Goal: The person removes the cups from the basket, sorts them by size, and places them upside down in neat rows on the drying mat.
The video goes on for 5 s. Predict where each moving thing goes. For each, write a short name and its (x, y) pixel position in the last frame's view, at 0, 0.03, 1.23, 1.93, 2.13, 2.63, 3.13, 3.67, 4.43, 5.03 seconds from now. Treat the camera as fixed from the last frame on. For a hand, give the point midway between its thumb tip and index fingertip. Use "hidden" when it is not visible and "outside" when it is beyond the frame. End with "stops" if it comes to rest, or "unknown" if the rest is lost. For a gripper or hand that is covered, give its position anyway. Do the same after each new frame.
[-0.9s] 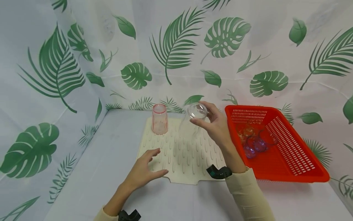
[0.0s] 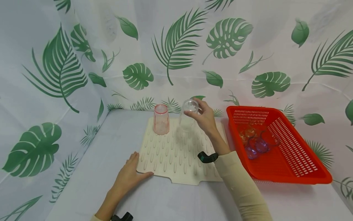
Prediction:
right hand: (194, 106) (194, 106) (193, 110) (194, 110) (194, 108) (199, 102) (215, 99) (230, 106) (255, 124) (262, 136)

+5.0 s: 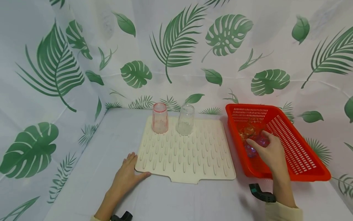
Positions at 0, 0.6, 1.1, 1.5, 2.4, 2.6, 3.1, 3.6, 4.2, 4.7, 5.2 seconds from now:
small blue-tinted cup: (253, 147) (253, 147) (253, 146) (252, 146) (252, 146) (252, 145) (254, 141) (257, 138) (255, 134) (247, 133) (235, 134)
right hand: (262, 135) (257, 140) (260, 141) (258, 143) (259, 145) (258, 146) (262, 140) (267, 135) (265, 131) (256, 130) (243, 132)

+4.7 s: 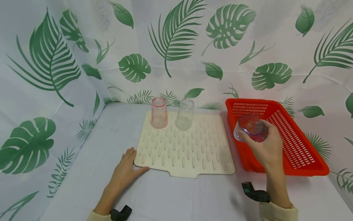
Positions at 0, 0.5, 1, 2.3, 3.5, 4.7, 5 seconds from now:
small blue-tinted cup: (247, 129) (236, 130) (227, 132) (199, 145) (185, 153) (189, 152) (189, 156)
left hand: (149, 158) (150, 158) (149, 155) (188, 145) (192, 153) (187, 157) (191, 161)
right hand: (256, 126) (243, 128) (235, 130) (207, 144) (191, 155) (204, 148) (202, 150)

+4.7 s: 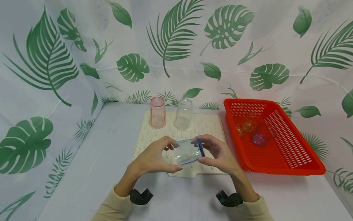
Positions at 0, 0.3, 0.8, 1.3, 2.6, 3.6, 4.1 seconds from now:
small blue-tinted cup: (188, 152) (187, 155) (188, 158) (186, 157) (164, 134) (156, 132) (156, 132)
left hand: (186, 157) (189, 160) (194, 162) (188, 162) (147, 156) stops
right hand: (202, 148) (200, 150) (197, 153) (193, 152) (170, 130) (161, 126) (161, 125)

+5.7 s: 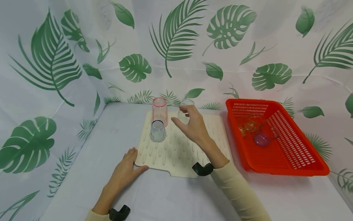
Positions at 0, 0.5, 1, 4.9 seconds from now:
small blue-tinted cup: (265, 135) (265, 135) (265, 135) (271, 128)
right hand: (182, 113) (203, 105) (225, 101) (277, 124)

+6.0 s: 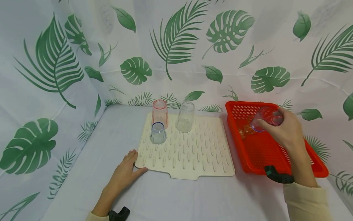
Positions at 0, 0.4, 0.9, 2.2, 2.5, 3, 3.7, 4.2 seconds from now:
small blue-tinted cup: (266, 120) (258, 121) (243, 126) (215, 135) (211, 137) (202, 143) (192, 153) (188, 156)
right hand: (271, 113) (265, 115) (248, 122) (221, 134) (216, 136) (207, 142) (197, 151) (193, 155)

